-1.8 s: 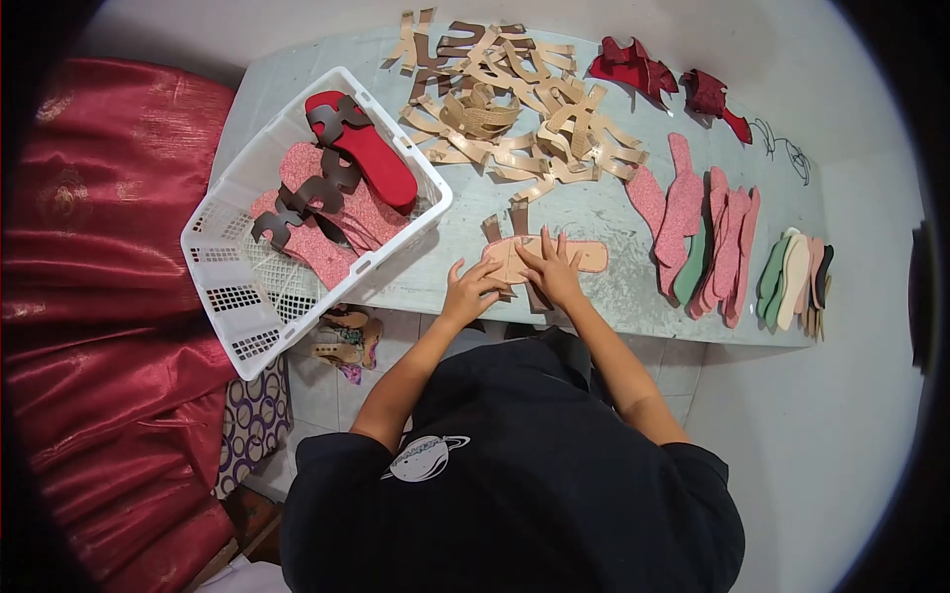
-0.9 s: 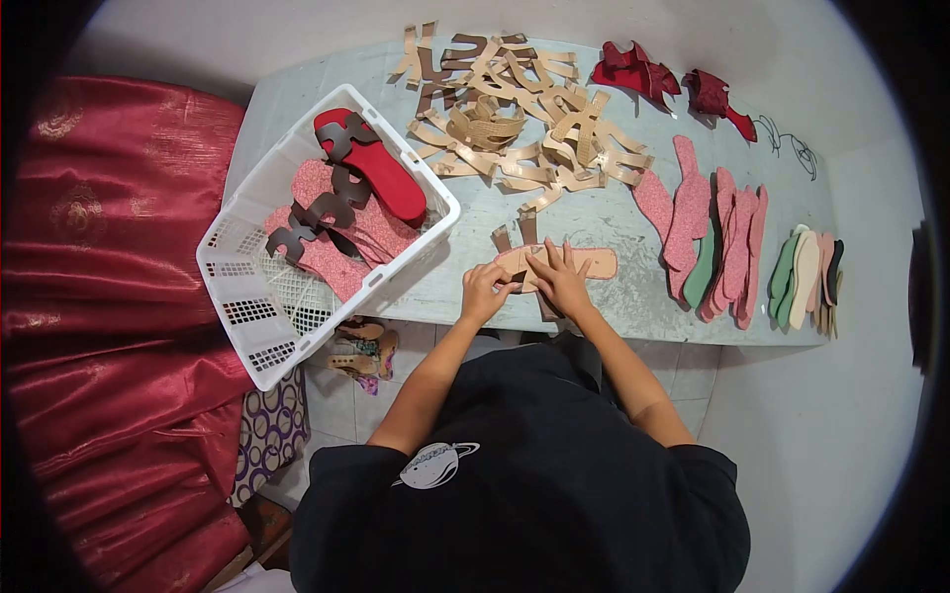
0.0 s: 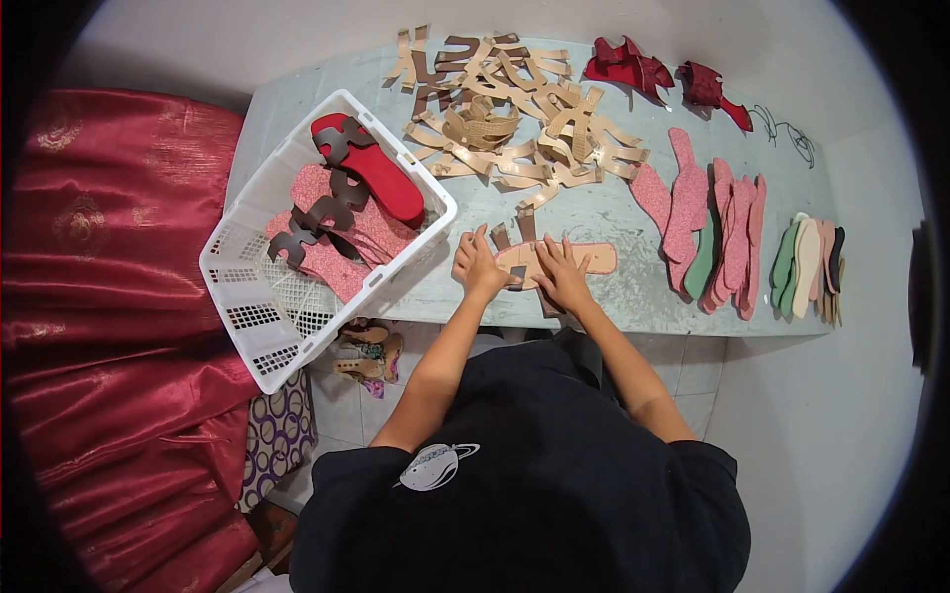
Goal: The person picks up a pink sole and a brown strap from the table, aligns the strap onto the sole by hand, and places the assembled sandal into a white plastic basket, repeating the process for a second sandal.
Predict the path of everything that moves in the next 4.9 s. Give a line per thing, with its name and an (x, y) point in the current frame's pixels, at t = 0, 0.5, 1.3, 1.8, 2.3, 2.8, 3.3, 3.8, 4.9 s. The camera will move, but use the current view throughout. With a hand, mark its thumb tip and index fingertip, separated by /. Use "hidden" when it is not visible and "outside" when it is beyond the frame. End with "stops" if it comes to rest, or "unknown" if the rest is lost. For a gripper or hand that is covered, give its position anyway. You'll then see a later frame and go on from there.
brown H-shaped strap: (524, 230) (523, 233) (521, 246) (516, 260) stops
left hand: (518, 284)/(484, 228) (516, 285)/(493, 230) (517, 283)/(501, 239) (517, 285)/(508, 249) (516, 283)/(510, 248) (516, 283)/(511, 250) stops
right hand: (536, 279)/(537, 245) (520, 297)/(542, 243) (516, 293)/(552, 234) unknown

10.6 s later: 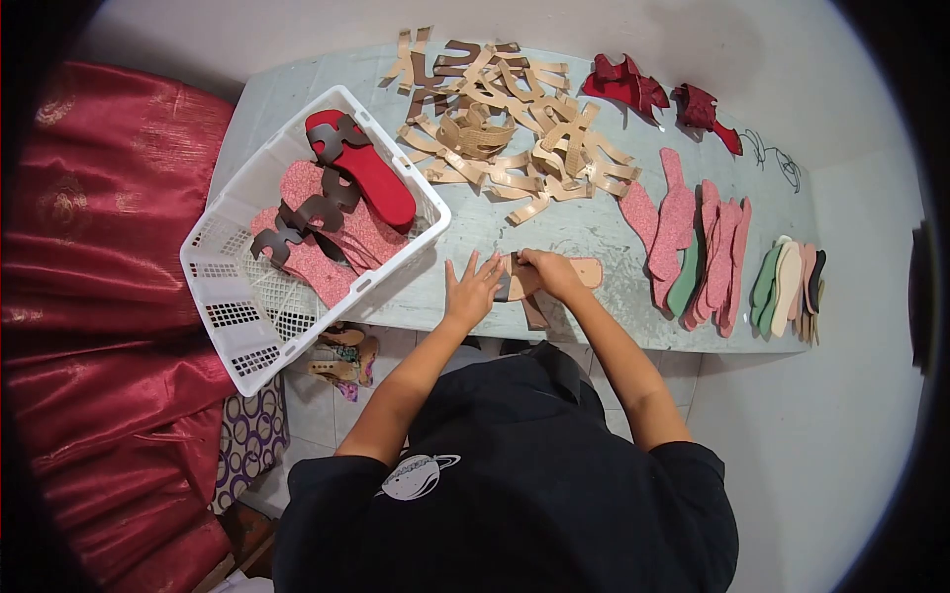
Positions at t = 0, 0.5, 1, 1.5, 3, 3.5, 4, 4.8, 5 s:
right hand: (527, 267)/(523, 262) (529, 273)/(527, 269) (525, 285)/(522, 271) (523, 290)/(518, 272) (544, 302)/(535, 271) (541, 325)/(529, 314) (541, 316)/(530, 310) (523, 284)/(532, 281) (522, 283)/(531, 279)

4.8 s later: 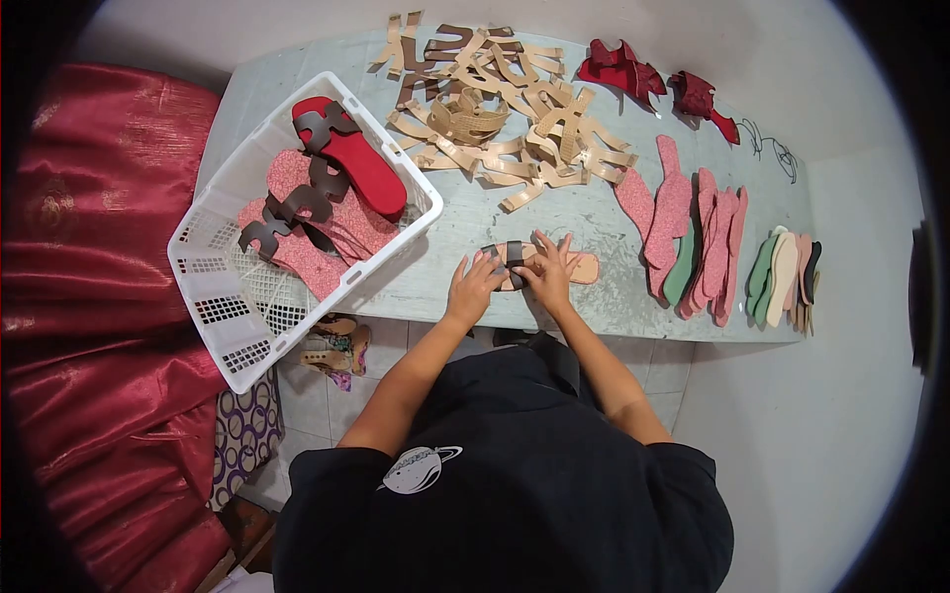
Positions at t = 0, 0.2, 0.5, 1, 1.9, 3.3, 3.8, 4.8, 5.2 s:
pink patterned sole with tan underside: (537, 265) (538, 265) (538, 265) (538, 264) (538, 263) (542, 262) (544, 249) (507, 249) (486, 259)
brown H-shaped strap: (511, 262) (511, 262) (512, 262) (510, 262) (509, 262) (510, 259) (508, 243) (507, 211) (484, 216)
right hand: (517, 272)/(527, 270) (516, 271)/(525, 267) (516, 271)/(525, 264) (516, 272)/(527, 260) (518, 299)/(517, 276) (521, 285)/(521, 270) (523, 254)/(523, 240) (518, 227)/(533, 193) (495, 232)/(501, 200)

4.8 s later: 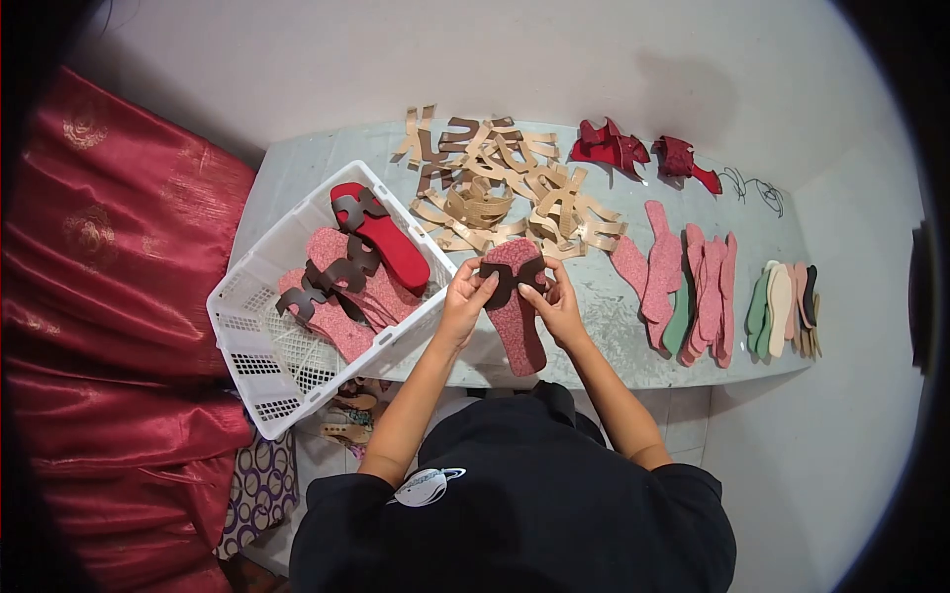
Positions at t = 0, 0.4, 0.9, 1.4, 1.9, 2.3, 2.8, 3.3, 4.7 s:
pink patterned sole with tan underside: (514, 308) (498, 316) (447, 317) (352, 322) (309, 318) (322, 320) stops
brown H-shaped strap: (512, 277) (494, 282) (440, 281) (329, 293) (287, 293) (301, 295) (305, 295) (296, 297) (298, 300)
left hand: (495, 279)/(492, 260) (474, 282)/(478, 270) (432, 294)/(420, 272) (328, 304)/(314, 290) (281, 299)/(271, 293) (298, 300)/(289, 294) (304, 300)/(292, 299) (311, 294)/(292, 292) (551, 275)/(550, 239)
right hand: (522, 289)/(532, 262) (503, 294)/(507, 268) (452, 295)/(454, 267) (359, 297)/(356, 271) (347, 283)/(341, 268) (355, 288)/(350, 275) (355, 288)/(351, 274) (355, 291)/(351, 278) (581, 270)/(578, 263)

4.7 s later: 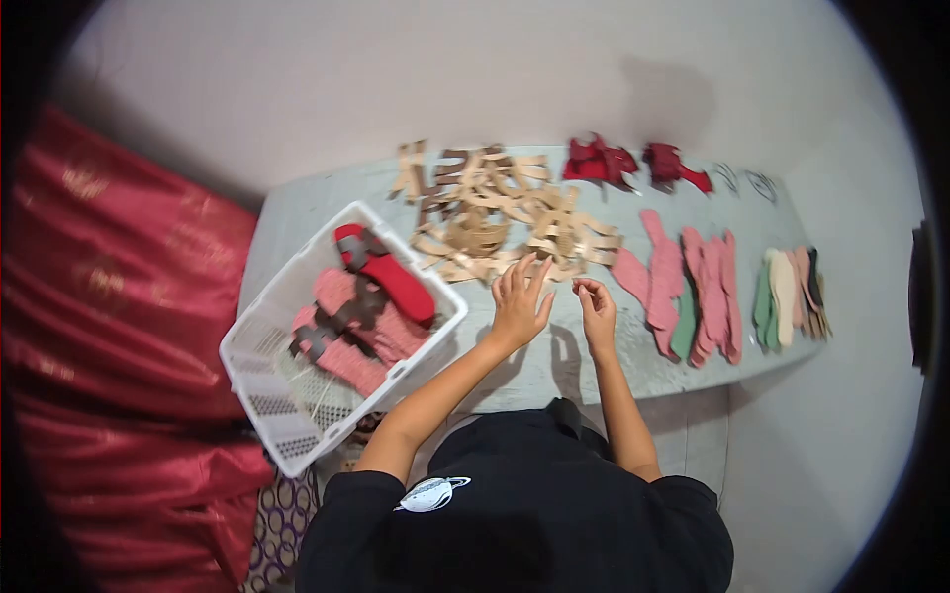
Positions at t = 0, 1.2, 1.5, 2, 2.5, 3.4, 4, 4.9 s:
pink patterned sole: (634, 279) (650, 287) (611, 261) (535, 256) (522, 235) (525, 248) (517, 254) (518, 277)
brown H-shaped strap: (432, 199) (432, 199) (432, 199) (432, 199) (432, 199) (426, 184) (494, 160) (512, 240)
left hand: (552, 296)/(548, 261) (615, 311)/(612, 304) (590, 273)/(591, 274) (533, 266)/(532, 259) (425, 215)/(421, 218) (420, 187)/(410, 191) (474, 206)/(479, 200) (472, 275)/(471, 271)
right hand: (581, 288)/(577, 281) (658, 310)/(654, 310) (600, 327)/(596, 320) (546, 311)/(542, 308) (534, 280)/(530, 277) (538, 288)/(534, 285) (548, 292)/(540, 293) (553, 337)/(543, 323)

